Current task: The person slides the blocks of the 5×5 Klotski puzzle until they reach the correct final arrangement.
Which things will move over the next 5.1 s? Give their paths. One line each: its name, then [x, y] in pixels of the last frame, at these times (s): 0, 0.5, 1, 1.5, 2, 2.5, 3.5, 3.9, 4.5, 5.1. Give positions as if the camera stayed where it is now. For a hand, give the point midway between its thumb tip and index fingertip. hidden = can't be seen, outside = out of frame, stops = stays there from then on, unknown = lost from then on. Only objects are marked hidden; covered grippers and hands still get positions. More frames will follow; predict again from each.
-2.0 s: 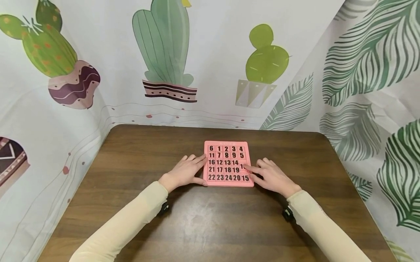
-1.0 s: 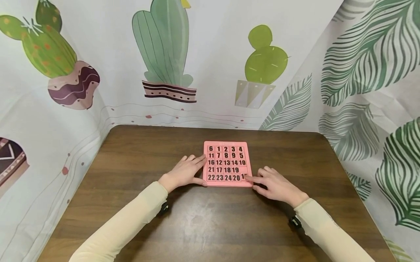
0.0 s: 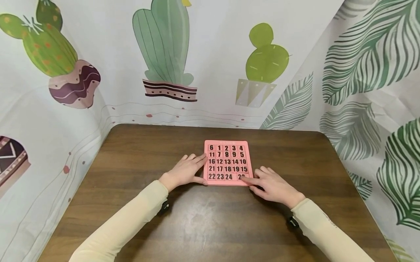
right hand: [247, 185] [243, 183] [241, 183] [233, 182] [231, 184] [225, 183] [220, 178] [215, 168] [216, 177] [216, 163]

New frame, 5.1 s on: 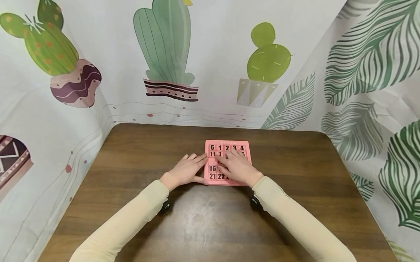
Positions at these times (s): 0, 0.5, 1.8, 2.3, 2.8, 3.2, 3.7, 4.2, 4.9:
right hand: [217, 163] [216, 161] [214, 155] [216, 160] [226, 154] [220, 154] [238, 153] [239, 156] [231, 153]

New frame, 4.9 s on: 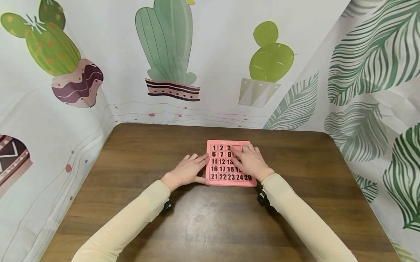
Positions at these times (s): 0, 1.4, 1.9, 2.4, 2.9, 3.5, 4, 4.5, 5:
right hand: [233, 154] [248, 159] [247, 156] [248, 155] [251, 166] [250, 162] [253, 174] [251, 170] [253, 182]

